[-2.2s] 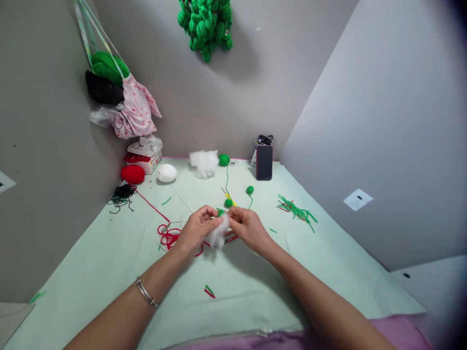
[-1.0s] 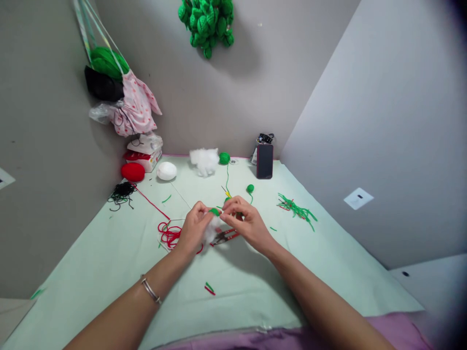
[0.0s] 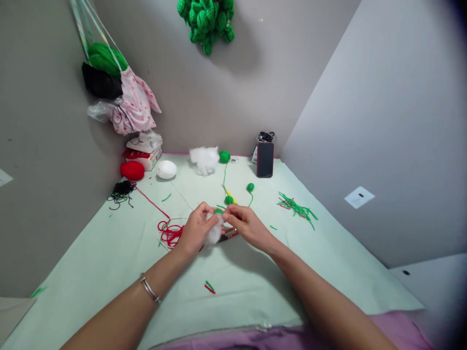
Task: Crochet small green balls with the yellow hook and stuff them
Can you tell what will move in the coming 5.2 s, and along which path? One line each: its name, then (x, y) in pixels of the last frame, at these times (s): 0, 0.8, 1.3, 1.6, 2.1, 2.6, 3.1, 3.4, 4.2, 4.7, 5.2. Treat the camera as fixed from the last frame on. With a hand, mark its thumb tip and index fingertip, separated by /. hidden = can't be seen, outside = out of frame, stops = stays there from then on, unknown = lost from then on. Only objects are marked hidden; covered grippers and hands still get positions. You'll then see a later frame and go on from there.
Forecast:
small tuft of white stuffing: (214, 231) (213, 233) (219, 221) (222, 228) (215, 234) (212, 237) (210, 233) (211, 234) (213, 228) (212, 234) (218, 228)
left hand: (226, 214)/(212, 215) (225, 214)/(211, 216) (217, 204)/(213, 214) (225, 214)/(214, 216) (225, 213)/(214, 211) (224, 216)/(211, 212) (220, 210)/(212, 210) (222, 212)/(213, 213) (220, 209)/(216, 211) (221, 212)/(212, 212) (227, 216)/(216, 212)
right hand: (222, 215)/(229, 226) (220, 218)/(225, 228) (223, 214)/(232, 221) (221, 217)/(230, 224) (218, 221)/(227, 226) (217, 224)/(223, 231) (224, 212)/(230, 217) (219, 223)/(225, 227) (220, 219)/(229, 225) (218, 224)/(224, 234) (222, 213)/(232, 224)

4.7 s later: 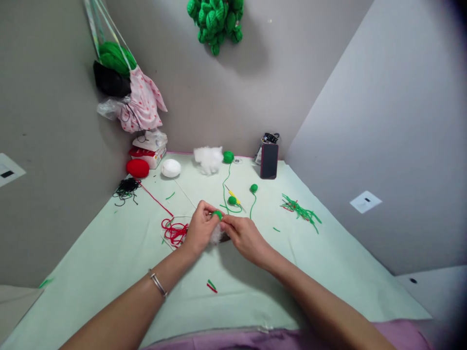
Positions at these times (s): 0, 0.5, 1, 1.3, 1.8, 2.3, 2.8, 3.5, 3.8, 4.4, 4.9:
small green crocheted ball: (217, 215) (225, 209) (216, 213) (216, 211) (223, 211) (222, 212) (220, 213) (221, 209) hidden hidden hidden
small tuft of white stuffing: (215, 233) (222, 228) (215, 225) (224, 225) (230, 225) (220, 231) (220, 229) (230, 214) (221, 221) (228, 212) (219, 217)
left hand: (225, 211)/(216, 212) (231, 215)/(220, 212) (219, 207)/(215, 213) (226, 211)/(217, 210) (228, 215)/(224, 205) (227, 214)/(218, 210) (228, 215)/(216, 212) (229, 212)/(220, 212) (227, 210)/(219, 214) (231, 214)/(221, 208) (223, 215)/(214, 212)
right hand: (221, 224)/(227, 233) (226, 213)/(236, 224) (224, 214)/(230, 222) (226, 213)/(226, 206) (226, 213)/(232, 220) (224, 221)/(233, 225) (228, 227)/(231, 228) (232, 214)/(235, 221) (225, 222)/(230, 230) (225, 213)/(230, 222) (220, 222)/(224, 230)

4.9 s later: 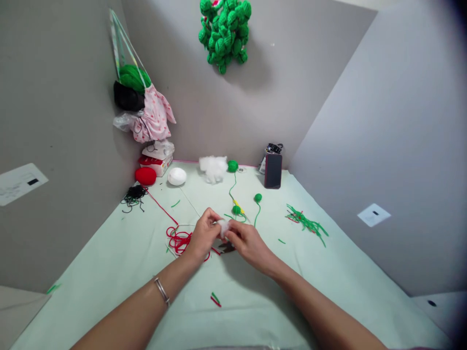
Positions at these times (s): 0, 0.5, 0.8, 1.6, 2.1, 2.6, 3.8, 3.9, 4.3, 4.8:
small green crocheted ball: hidden (226, 219) (223, 223) (225, 224) (226, 221) (222, 223) (212, 212) (209, 210) (217, 211) (214, 213)
small tuft of white stuffing: (224, 227) (228, 231) (224, 233) (226, 234) (225, 233) (220, 237) (212, 221) (210, 219) (215, 219) (215, 222)
yellow crochet hook: (239, 206) (239, 206) (239, 206) (239, 206) (239, 206) (239, 206) (239, 206) (239, 206) (237, 204) (258, 206)
left hand: (227, 225)/(219, 222) (228, 221)/(222, 221) (232, 224)/(220, 223) (229, 226)/(221, 222) (229, 222)/(223, 220) (225, 226)/(219, 223) (217, 214)/(208, 211) (215, 211)/(207, 207) (221, 214)/(219, 206) (222, 217)/(220, 209)
right hand: (225, 233)/(228, 240) (231, 228)/(237, 235) (228, 231)/(236, 241) (230, 231)/(234, 240) (227, 226)/(236, 235) (225, 235)/(227, 243) (227, 226)/(226, 236) (241, 211)/(235, 215) (236, 208)/(239, 201) (259, 211)/(259, 211)

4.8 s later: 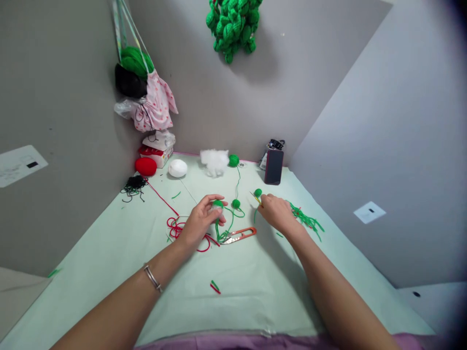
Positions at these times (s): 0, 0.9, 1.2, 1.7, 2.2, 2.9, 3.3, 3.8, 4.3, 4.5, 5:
yellow crochet hook: (259, 200) (237, 214) (242, 222) (243, 228) (246, 223) (250, 228) (250, 230) (237, 222) (252, 242) (254, 233) (254, 230)
left hand: (226, 209)/(223, 201) (223, 204)/(224, 195) (222, 205)/(223, 194) (224, 208)/(223, 199) (224, 208)/(224, 199) (226, 209)/(226, 201) (228, 209)/(228, 204) (226, 211)/(228, 212) (222, 203)/(223, 199) (224, 205)/(224, 201) (225, 207)/(228, 202)
right hand: (260, 205)/(260, 206) (236, 217)/(226, 217) (236, 216)/(228, 220) (233, 220)/(220, 220) (233, 217)/(225, 220) (233, 214)/(226, 220) (232, 215)/(229, 221) (230, 221)/(226, 228) (230, 230)/(220, 237) (233, 219)/(225, 225) (235, 217)/(226, 222)

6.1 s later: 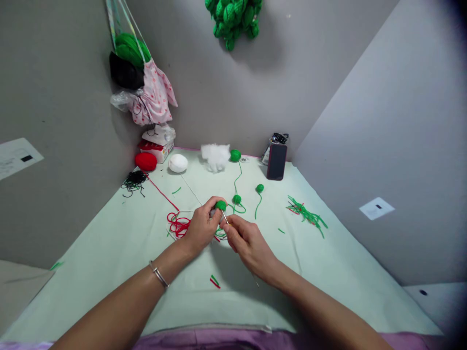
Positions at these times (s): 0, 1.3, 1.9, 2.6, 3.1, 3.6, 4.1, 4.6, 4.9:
small green crocheted ball: (221, 206) (230, 208) (226, 211) (226, 206) (230, 206) (224, 204) stops
yellow crochet hook: (237, 240) (246, 209) (239, 218) (243, 214) (244, 214) (244, 225) (245, 238) (249, 232) (248, 228)
left hand: (225, 211)/(226, 208) (235, 209)/(233, 207) (230, 209)/(221, 208) (233, 209)/(233, 202) (235, 208)/(238, 198) (229, 205)/(226, 198) (229, 207)/(226, 197) (230, 208)/(228, 199) (231, 209)/(226, 206)
right hand: (221, 222)/(230, 237) (232, 208)/(234, 205) (224, 221)/(223, 208) (230, 213)/(226, 205) (229, 212)/(238, 215) (236, 204)/(231, 210) (228, 216)/(226, 220) (231, 212)/(227, 218) (232, 209)/(230, 216)

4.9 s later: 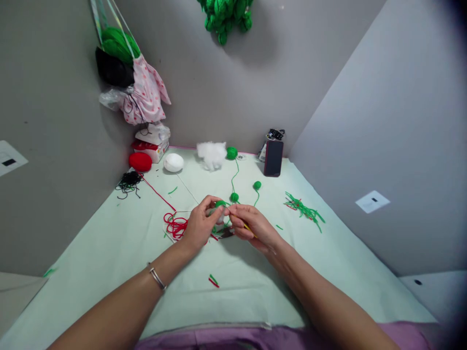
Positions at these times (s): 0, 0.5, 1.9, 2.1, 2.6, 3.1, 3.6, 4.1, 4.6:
small green crocheted ball: (220, 204) (222, 207) (220, 197) (223, 201) (230, 202) (220, 207) (216, 198) (223, 203) (222, 203)
small tuft of white stuffing: (223, 215) hidden (219, 204) (225, 209) (229, 212) (221, 219) (219, 210) (227, 212) (223, 213)
yellow crochet hook: (246, 227) (228, 221) hidden hidden (268, 208) stops
left hand: (228, 208)/(223, 205) (223, 211)/(226, 206) (221, 199)/(221, 195) (227, 204)/(222, 199) (228, 205)/(225, 202) (226, 208)/(217, 205) (220, 201)/(221, 193) (225, 206)/(227, 200) (225, 205)/(225, 201)
right hand: (229, 208)/(227, 215) (224, 218)/(224, 225) (240, 200)/(247, 212) (238, 197)/(241, 199) (228, 208)/(242, 217) (223, 219)/(232, 227) (239, 200)/(240, 192) (247, 198)/(249, 214) (225, 210)/(236, 222)

